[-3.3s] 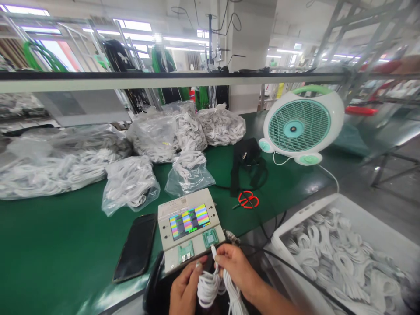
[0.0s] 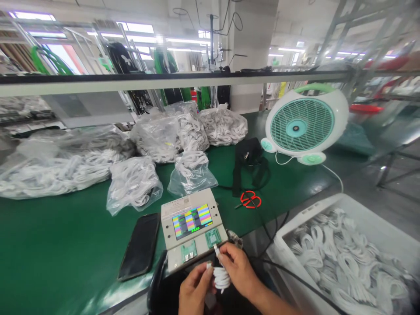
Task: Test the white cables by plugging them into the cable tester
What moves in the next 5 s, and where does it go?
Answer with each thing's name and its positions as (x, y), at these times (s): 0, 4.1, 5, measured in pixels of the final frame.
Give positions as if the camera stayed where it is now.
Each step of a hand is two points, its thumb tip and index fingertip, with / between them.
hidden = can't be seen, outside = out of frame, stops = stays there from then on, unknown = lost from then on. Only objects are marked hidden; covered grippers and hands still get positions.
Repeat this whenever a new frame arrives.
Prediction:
coiled white cable: hidden (219, 291) (210, 286)
left hand: (213, 267)/(213, 268) (219, 283)/(212, 273) (205, 267)/(207, 268)
right hand: (220, 254)/(220, 260) (219, 273)/(217, 273) (216, 255)/(217, 261)

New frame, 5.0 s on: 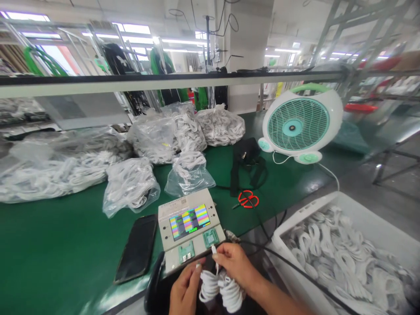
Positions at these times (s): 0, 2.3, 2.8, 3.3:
coiled white cable: hidden hidden (206, 305) (216, 283)
right hand: (214, 255)/(216, 261) (210, 278)/(210, 291) (214, 294)/(208, 294) (217, 262)/(218, 265)

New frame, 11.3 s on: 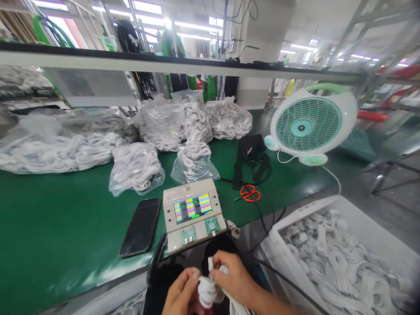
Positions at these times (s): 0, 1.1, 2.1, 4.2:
coiled white cable: (207, 291) (210, 265) (209, 265) hidden
right hand: (214, 277)/(210, 276) (213, 238)/(215, 248) (212, 238)/(211, 245) (217, 249)/(217, 256)

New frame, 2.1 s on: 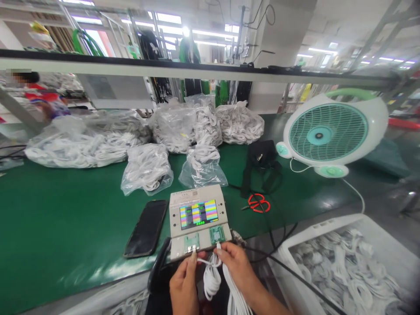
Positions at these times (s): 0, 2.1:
left hand: (196, 257)/(201, 256) (213, 282)/(216, 279)
right hand: (216, 249)/(215, 256) (222, 262)/(221, 270)

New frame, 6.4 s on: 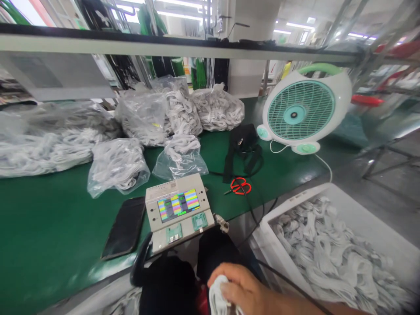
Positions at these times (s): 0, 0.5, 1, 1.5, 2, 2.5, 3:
coiled white cable: hidden (192, 294) (184, 306) (178, 311) (208, 262) (207, 257) (203, 252)
right hand: (219, 288)/(209, 288) (192, 286)/(190, 283) (195, 287)/(196, 292) (185, 312)/(190, 304) (203, 238)/(204, 247) (203, 235)/(203, 242) (199, 234)/(202, 240)

